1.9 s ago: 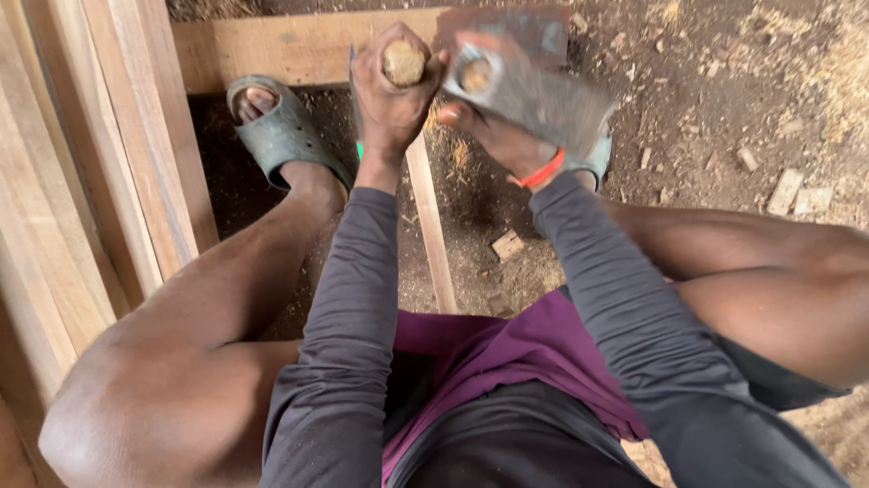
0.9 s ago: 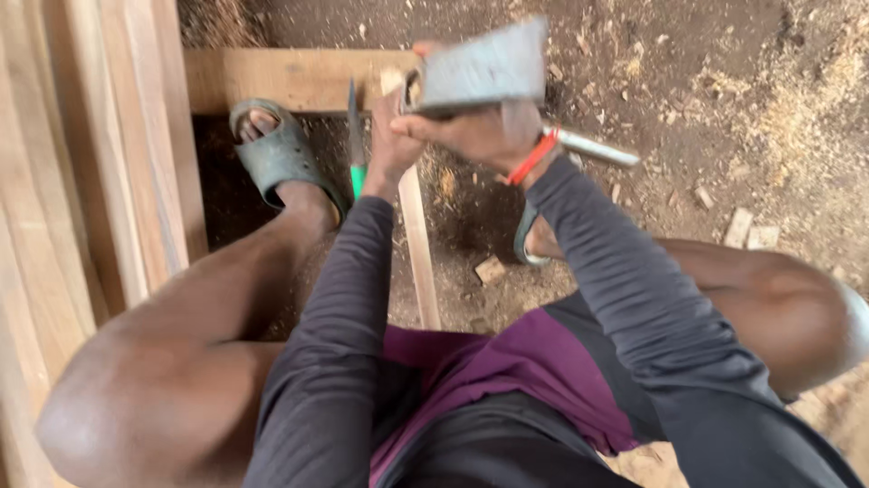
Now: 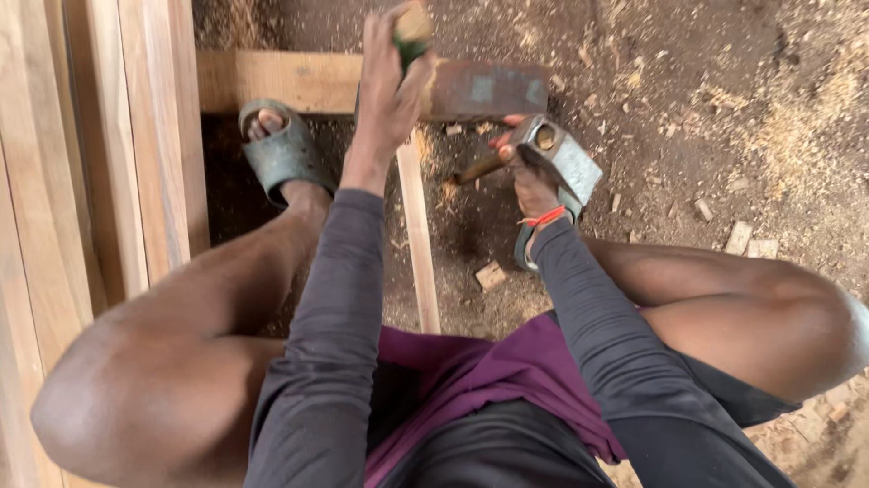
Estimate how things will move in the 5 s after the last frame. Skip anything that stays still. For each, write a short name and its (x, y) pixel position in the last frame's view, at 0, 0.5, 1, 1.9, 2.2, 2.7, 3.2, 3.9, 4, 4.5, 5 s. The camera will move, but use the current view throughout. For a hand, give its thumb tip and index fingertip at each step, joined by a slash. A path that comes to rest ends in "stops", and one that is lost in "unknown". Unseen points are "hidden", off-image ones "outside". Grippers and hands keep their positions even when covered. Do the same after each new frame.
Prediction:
metal-headed adze hammer with long handle: (554, 150) (547, 155) (545, 158) (547, 156) (540, 148) (485, 83) (472, 82) (524, 147) (539, 144) stops
chisel with dark green handle: (409, 46) (433, 70) (435, 71) (429, 75) (437, 79) hidden hidden (430, 76) (440, 85) stops
left hand: (428, 56)/(410, 19) (468, 78)/(448, 33) (468, 77)/(443, 33) (462, 81)/(439, 41) (464, 85)/(441, 40) (441, 105)/(430, 48) (437, 99)/(426, 90) (461, 88)/(439, 38) (470, 91)/(454, 42) (469, 86)/(451, 42) (464, 87)/(444, 50)
right hand: (503, 152)/(511, 123) (499, 161)/(507, 127) (500, 164)/(507, 129) (501, 162)/(507, 128) (494, 153)/(505, 118) (416, 118)/(443, 94) (401, 122)/(417, 91) (471, 154)/(491, 110) (487, 145)/(502, 103) (482, 153)/(494, 113) (486, 151)/(497, 111)

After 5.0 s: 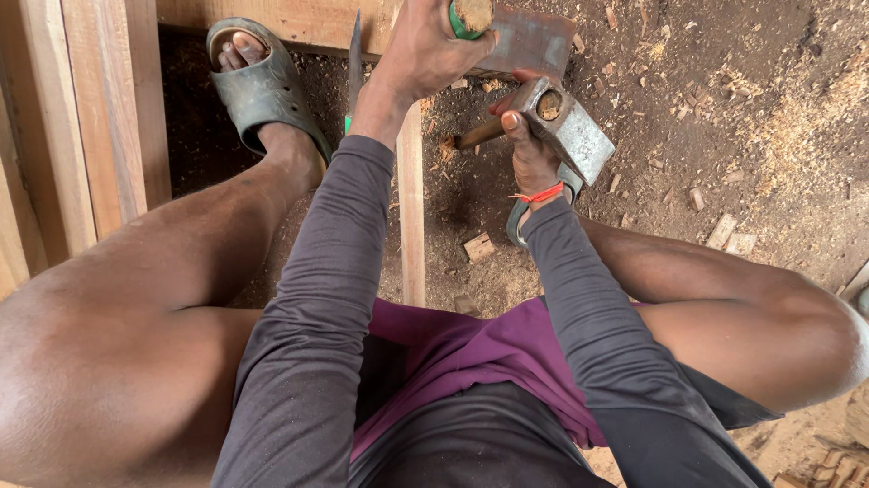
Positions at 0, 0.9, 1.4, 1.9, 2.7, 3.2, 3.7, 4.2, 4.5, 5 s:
metal-headed adze hammer with long handle: (561, 121) (559, 122) (560, 52) (471, 117) (577, 122) (574, 126) (609, 73) (492, 91) (460, 93) (561, 133)
chisel with dark green handle: (464, 26) (483, 43) hidden hidden (473, 29) (468, 30) (451, 37) (456, 34) (459, 32) (464, 27)
left hand: (492, 38)/outside (503, 58)/(491, 15) (472, 60)/(463, 11) (448, 128)/(440, 77) (500, 43)/outside (495, 43)/(478, 0) (466, 67)/(450, 7) (412, 95)/(409, 39) (407, 102)/(401, 50) (487, 43)/outside
right hand: (507, 118)/(520, 74) (503, 117)/(517, 72) (458, 73)/(484, 67) (424, 125)/(435, 108) (519, 117)/(527, 78) (516, 122)/(525, 81) (495, 104)/(526, 64) (408, 111)/(450, 25) (405, 116)/(416, 63) (509, 118)/(522, 85)

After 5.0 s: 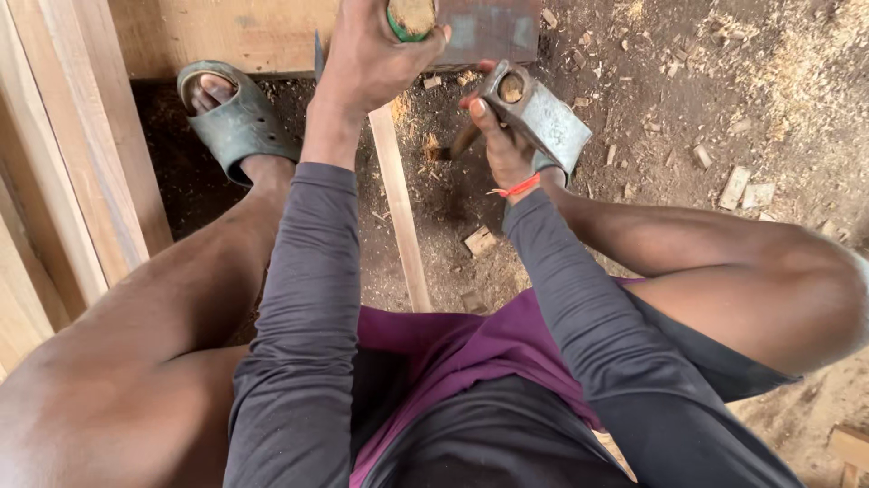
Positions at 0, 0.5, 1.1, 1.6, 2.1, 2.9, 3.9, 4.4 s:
metal-headed adze hammer with long handle: (532, 111) (509, 127) (474, 40) (440, 19) (541, 114) (590, 109) (564, 118) (562, 115)
chisel with dark green handle: (407, 26) (410, 29) hidden hidden (416, 14) (414, 133) (423, 133) (423, 133)
chisel with bright green handle: (319, 61) (319, 61) (319, 61) (319, 61) (319, 61) (319, 61) (371, 95) (405, 5)
left hand: (440, 34)/outside (442, 40)/outside (416, 68)/(389, 12) (390, 85)/(379, 50) (452, 42)/(440, 5) (457, 135)/(467, 111) (324, 129)/(364, 98) outside
right hand: (476, 105)/(488, 67) (451, 132)/(464, 87) (381, 96)/(423, 60) (378, 77)/(389, 36) (475, 113)/(484, 71) (540, 94)/(551, 79) (502, 106)/(517, 88) (498, 106)/(511, 88)

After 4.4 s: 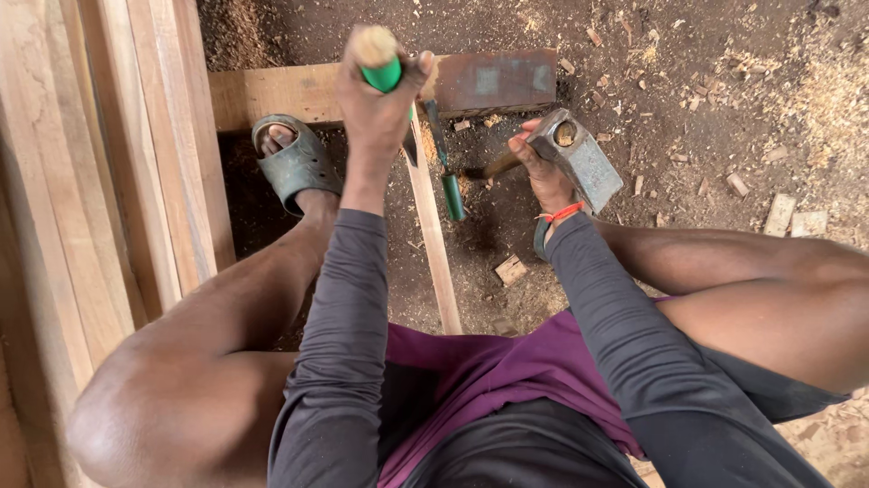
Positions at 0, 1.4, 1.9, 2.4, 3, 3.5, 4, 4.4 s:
metal-headed adze hammer with long handle: (574, 149) (571, 151) (550, 144) (441, 54) (461, 46) (452, 44) (444, 65) (445, 56)
chisel with bright green handle: (390, 89) (358, 99) (373, 79) (391, 90) (408, 99) hidden hidden hidden
left hand: (427, 53)/(405, 46) (354, 51)/(360, 61) (412, 48)/(399, 54) (420, 84)/(401, 60) (440, 86)/(420, 61) (431, 83)/(408, 54) (425, 100)/(407, 75) (424, 104)/(401, 76)
right hand: (514, 145)/(526, 129) (506, 146)/(521, 128) (489, 141)/(505, 109) (374, 110)/(410, 54) (388, 113)/(408, 65) (388, 106)/(394, 56) (388, 118)/(408, 24) (394, 113)/(419, 49)

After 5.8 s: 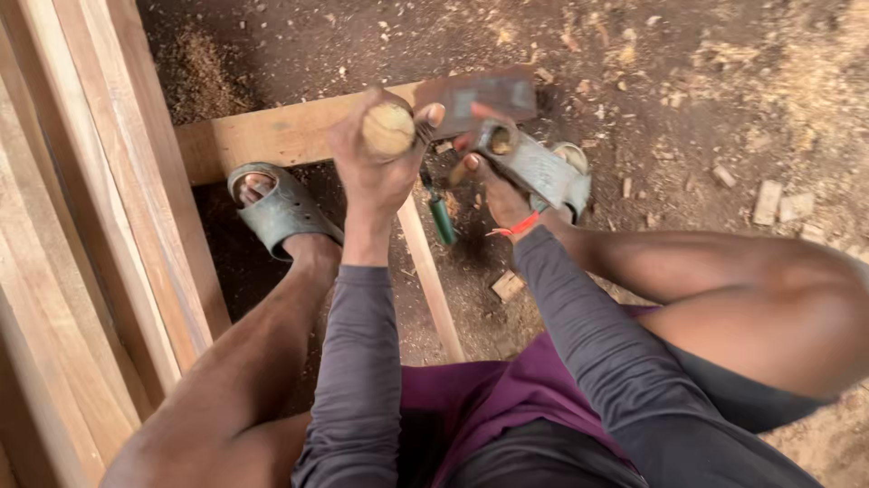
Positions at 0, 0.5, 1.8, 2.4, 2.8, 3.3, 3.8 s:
metal-headed adze hammer with long handle: (527, 160) (542, 155) (440, 102) (440, 165) (450, 119) (409, 145) (391, 133)
chisel with bright green handle: (388, 140) (372, 133) hidden hidden hidden hidden hidden
left hand: (429, 121)/(394, 111) (418, 104)/(395, 122) (413, 141)/(402, 137) (424, 183)/(413, 181) (427, 164)/(416, 163) (419, 162)/(406, 161) (419, 158)/(406, 159)
right hand: (467, 167)/(475, 117) (488, 157)/(497, 125) (450, 61)/(382, 106) (364, 214)/(363, 150) (372, 196)/(380, 120) (369, 196)/(370, 82) (358, 191)/(355, 82)

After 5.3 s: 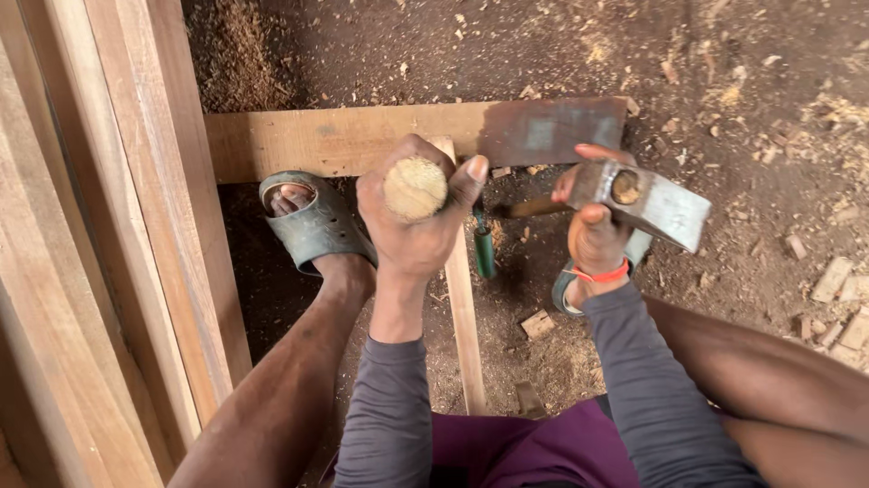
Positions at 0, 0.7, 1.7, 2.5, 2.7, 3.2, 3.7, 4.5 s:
metal-headed adze hammer with long handle: (638, 198) (640, 189) (491, 221) (622, 219) (588, 210) (598, 233) (601, 232) (560, 202)
chisel with bright green handle: (417, 194) (465, 213) hidden (444, 202) (448, 177) (427, 182) (437, 189) (473, 181)
left hand: (480, 160)/(447, 186) (513, 193)/(485, 200) (457, 196)/(429, 152) (497, 189)/(467, 172) (474, 168)/(463, 129) (476, 156)/(456, 157) (489, 168)/(467, 171) (515, 179)/(501, 148)
right hand: (592, 216)/(586, 153) (585, 247)/(566, 165) (451, 268)/(472, 225) (565, 219)/(566, 181) (529, 210)/(530, 182) (534, 236)/(550, 184) (540, 239)/(554, 183) (500, 208)/(499, 182)

